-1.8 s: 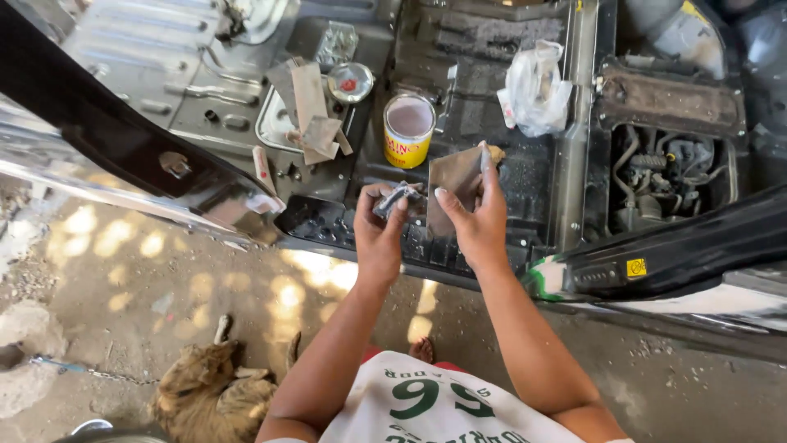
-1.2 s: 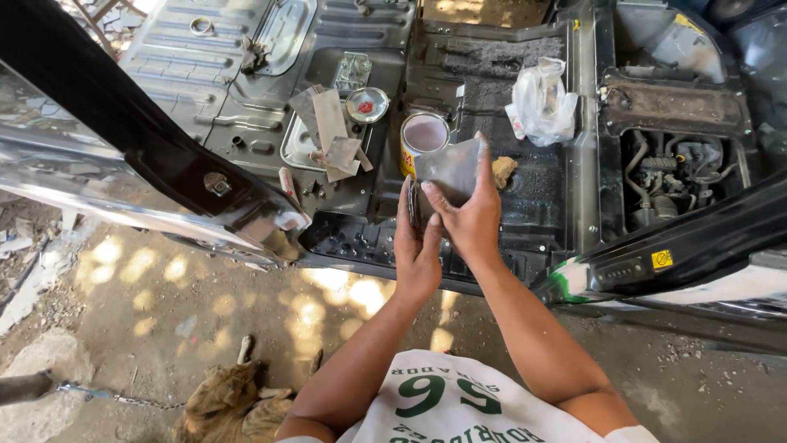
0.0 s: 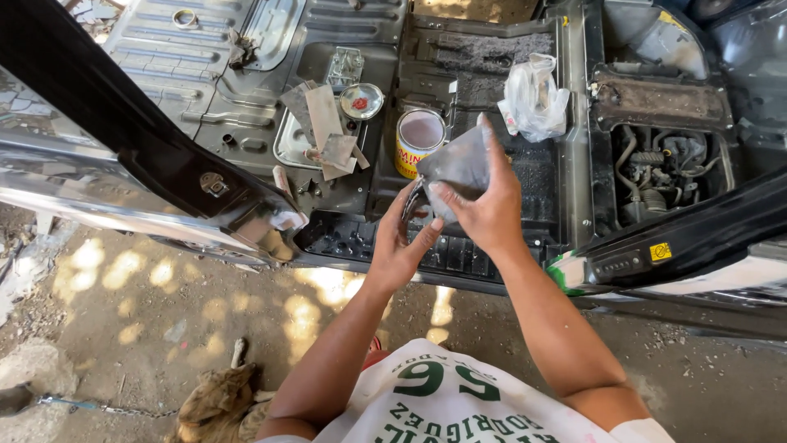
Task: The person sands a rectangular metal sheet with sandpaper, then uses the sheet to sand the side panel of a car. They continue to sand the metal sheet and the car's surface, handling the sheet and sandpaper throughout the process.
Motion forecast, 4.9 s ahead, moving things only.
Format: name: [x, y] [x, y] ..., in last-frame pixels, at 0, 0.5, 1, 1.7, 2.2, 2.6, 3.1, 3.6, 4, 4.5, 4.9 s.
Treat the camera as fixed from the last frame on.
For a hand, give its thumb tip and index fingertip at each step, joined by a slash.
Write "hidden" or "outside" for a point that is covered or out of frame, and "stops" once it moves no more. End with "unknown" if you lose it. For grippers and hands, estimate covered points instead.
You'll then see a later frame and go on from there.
rectangular metal sheet: [455, 167] [452, 168] [428, 202] [439, 200] [437, 203] [451, 182] [448, 188] [438, 206] [445, 191] [441, 210] [468, 187]
folded piece of sandpaper: [413, 207] [412, 207] [396, 226] [406, 214] [402, 204] [413, 207] [409, 207] [404, 210] [410, 209] [414, 196] [424, 210]
left hand: [440, 220]/[423, 176] [434, 216]/[419, 177] [431, 216]/[427, 181] [429, 233]/[426, 179] [431, 232]/[414, 173] [444, 237]/[422, 181] [450, 239]/[415, 170] [443, 237]/[414, 177] [449, 242]/[424, 181] [414, 218]/[424, 174] [406, 210]/[426, 200]
right hand: [433, 182]/[485, 116] [429, 183]/[484, 121] [412, 223]/[446, 155] [418, 223]/[463, 154] [412, 223]/[457, 154] [430, 200]/[482, 138] [425, 207]/[477, 143] [420, 233]/[464, 167] [424, 212]/[478, 145] [417, 238]/[460, 159] [443, 199]/[497, 145]

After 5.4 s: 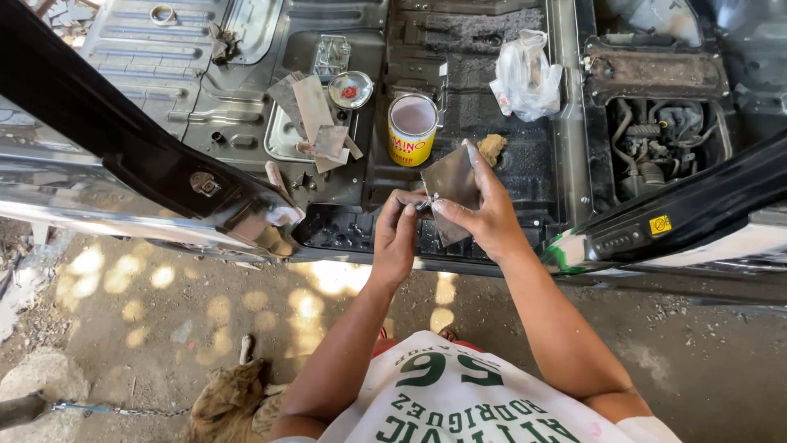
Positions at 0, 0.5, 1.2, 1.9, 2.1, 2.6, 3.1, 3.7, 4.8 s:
rectangular metal sheet: [451, 188] [469, 178] [466, 175] [456, 179] [459, 175] [450, 179] [452, 180] [450, 187] [456, 179]
folded piece of sandpaper: [418, 203] [429, 201] [426, 199] [425, 202] [426, 201] [412, 202] [406, 212] [402, 199] [412, 200]
left hand: [407, 204]/[425, 203] [413, 204]/[432, 197] [415, 207]/[432, 195] [414, 205]/[431, 190] [415, 205]/[433, 191] [400, 206]/[419, 196] [405, 204]/[413, 175] [401, 191]/[404, 161] [415, 197]/[426, 185]
right hand: [434, 205]/[466, 141] [447, 193]/[502, 134] [437, 193]/[503, 131] [431, 198]/[494, 133] [434, 195]/[496, 128] [431, 203]/[482, 131] [437, 212]/[476, 129] [433, 225]/[470, 144] [427, 192]/[493, 136]

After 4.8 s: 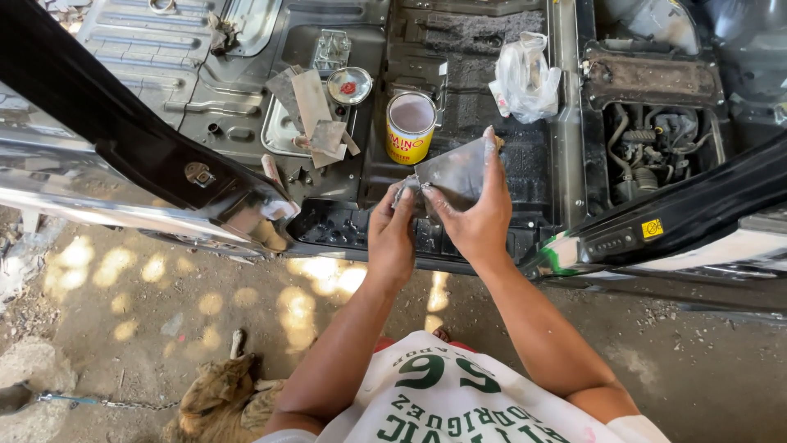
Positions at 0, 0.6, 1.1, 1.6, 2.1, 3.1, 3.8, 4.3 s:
rectangular metal sheet: [453, 174] [457, 180] [454, 188] [460, 178] [449, 192] [455, 177] [446, 188] [455, 178]
folded piece of sandpaper: [408, 194] [416, 191] [416, 202] [421, 201] [416, 208] [422, 202] [423, 221] [423, 205]
left hand: [411, 191]/[423, 179] [421, 193]/[424, 167] [441, 198]/[437, 175] [458, 205]/[438, 165] [448, 211]/[439, 178] [457, 209]/[444, 166] [467, 230]/[447, 187] [448, 231]/[436, 169]
right hand: [424, 187]/[491, 132] [433, 189]/[495, 135] [439, 204]/[480, 139] [437, 190]/[493, 132] [436, 211]/[471, 143] [427, 194]/[485, 128] [426, 208]/[456, 137] [433, 200]/[478, 124]

